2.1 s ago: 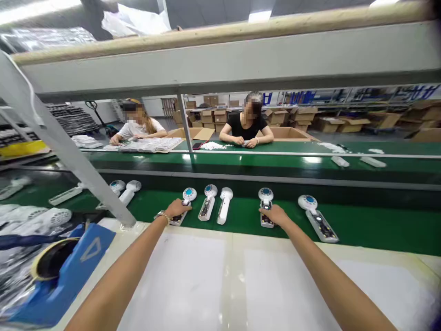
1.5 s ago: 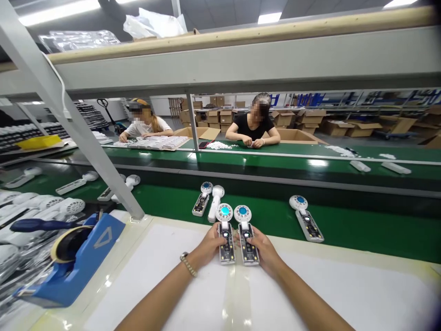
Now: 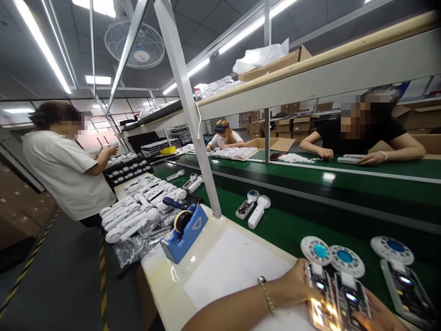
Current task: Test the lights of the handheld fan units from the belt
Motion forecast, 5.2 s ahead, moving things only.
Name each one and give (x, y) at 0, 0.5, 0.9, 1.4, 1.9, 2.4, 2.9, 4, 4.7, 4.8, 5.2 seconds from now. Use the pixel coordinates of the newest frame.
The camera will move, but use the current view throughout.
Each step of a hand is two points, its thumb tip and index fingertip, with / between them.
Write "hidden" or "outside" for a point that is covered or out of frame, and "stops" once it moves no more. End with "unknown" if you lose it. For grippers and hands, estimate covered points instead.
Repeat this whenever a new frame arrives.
white handheld fan: (320, 285) (320, 285) (321, 282) (320, 280) (321, 282) (321, 282) (298, 289) (197, 241) (224, 232) stops
white handheld fan: (352, 295) (352, 297) (351, 296) (353, 295) (354, 298) (357, 301) (342, 325) (205, 236) stops
white handheld fan: (402, 279) (402, 279) (402, 279) (402, 279) (402, 279) (402, 279) (402, 279) (250, 210) (326, 245) (341, 261) (366, 283)
left hand: (329, 309)/(317, 269) (327, 310)/(318, 269) (331, 307)/(319, 265) (331, 303)/(322, 266) (334, 305)/(326, 265) (334, 300)/(326, 268) (298, 251)/(310, 271) (202, 242)/(199, 229) (266, 237)/(261, 225) (315, 257)/(310, 252) (346, 270)/(334, 262)

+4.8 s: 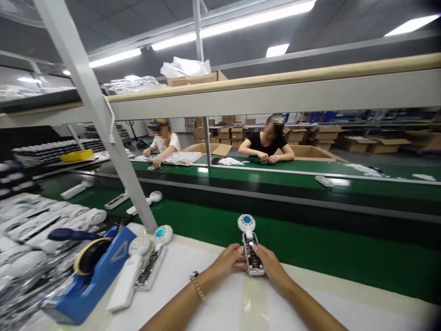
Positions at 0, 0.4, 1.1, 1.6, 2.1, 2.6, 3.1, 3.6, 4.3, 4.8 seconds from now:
white handheld fan: (251, 246) (265, 257) (262, 257) (260, 261) (258, 264) (265, 264) stops
white handheld fan: hidden outside (357, 237) (286, 266) (279, 265) (282, 264) stops
left hand: (240, 248)/(239, 245) (259, 251)/(254, 247) (254, 259)/(248, 246) (255, 262)/(253, 247) (259, 273)/(257, 254) (262, 273)/(258, 253) (263, 272)/(260, 254) (264, 273)/(260, 254) (264, 278)/(259, 254) (264, 278)/(260, 254)
right hand: (252, 244)/(246, 250) (367, 233)/(364, 232) (344, 241)/(342, 234) (281, 267)/(276, 252) (280, 270)/(274, 251) (280, 270)/(273, 250) (280, 271)/(273, 250) (278, 272)/(273, 251) (280, 275)/(273, 251) (280, 278)/(275, 252)

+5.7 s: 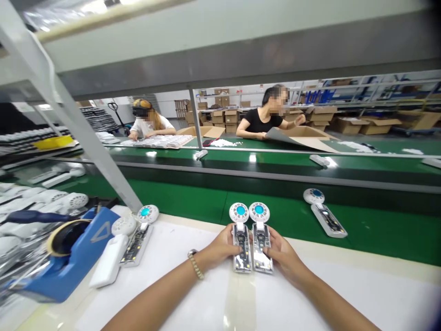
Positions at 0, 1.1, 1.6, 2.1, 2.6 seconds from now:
white handheld fan: (240, 239) (144, 248) stops
white handheld fan: (261, 239) (164, 250) stops
white handheld fan: (325, 213) (292, 205) (258, 222) stops
left hand: (246, 253)/(245, 229) (225, 271)/(233, 257) (264, 258)/(251, 216) (264, 258)/(249, 216) unknown
right hand: (264, 247)/(260, 225) (286, 207)/(291, 207) (256, 229)/(250, 220) stops

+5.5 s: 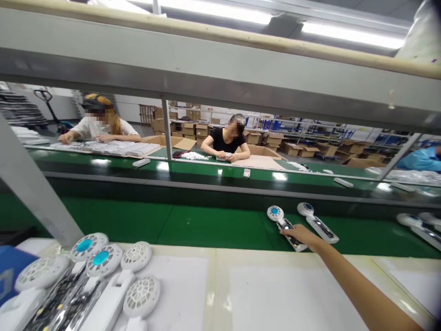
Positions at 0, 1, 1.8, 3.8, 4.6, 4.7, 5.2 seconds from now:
white handheld fan: (287, 229) (247, 255) (243, 257) (193, 283) stops
white handheld fan: (318, 223) (318, 223) (318, 223) (238, 220) (257, 266) stops
right hand: (281, 230)/(288, 233) (242, 261)/(233, 249) (240, 263)/(234, 248) (232, 229)/(239, 216) (252, 275)/(243, 260) stops

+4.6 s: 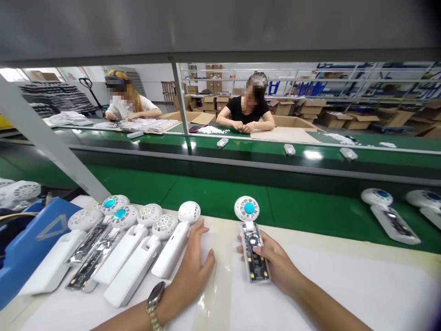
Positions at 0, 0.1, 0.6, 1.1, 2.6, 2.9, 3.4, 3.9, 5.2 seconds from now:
white handheld fan: (252, 242) (249, 242) (249, 243) (248, 247) (237, 277) (238, 276) (235, 269) (176, 259) (182, 256)
white handheld fan: (389, 217) (389, 217) (389, 217) (389, 217) (389, 217) (389, 217) (389, 217) (389, 217) (241, 269)
left hand: (209, 250)/(210, 231) (213, 255)/(215, 236) (215, 261)/(219, 241) (214, 260)/(219, 239) (215, 258)/(220, 231) (215, 258)/(220, 231) (220, 287)/(235, 269) outside/(265, 307) (237, 302)/(226, 244)
right hand: (253, 248)/(246, 232) (252, 250)/(244, 232) (251, 247)/(243, 234) (250, 252)/(242, 239) (245, 295)/(227, 261) (245, 297)/(227, 262) (240, 282)/(234, 242) (190, 252)/(193, 234) (241, 280)/(232, 259)

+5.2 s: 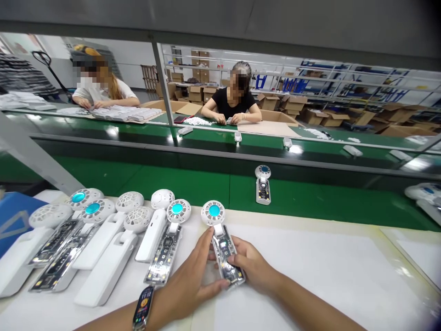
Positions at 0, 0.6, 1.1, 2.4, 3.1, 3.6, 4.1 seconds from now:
white handheld fan: (223, 246) (225, 248) (225, 247) (227, 249) (225, 255) (221, 259) (219, 261)
left hand: (222, 280)/(212, 230) (222, 279)/(212, 230) (221, 278)/(212, 229) (217, 265)/(215, 231) (209, 248)/(206, 221) stops
right hand: (225, 260)/(218, 243) (225, 251)/(217, 241) (225, 250)/(217, 239) (227, 253)/(218, 244) (229, 263)/(214, 250) (228, 275)/(211, 251) (229, 275)/(210, 250)

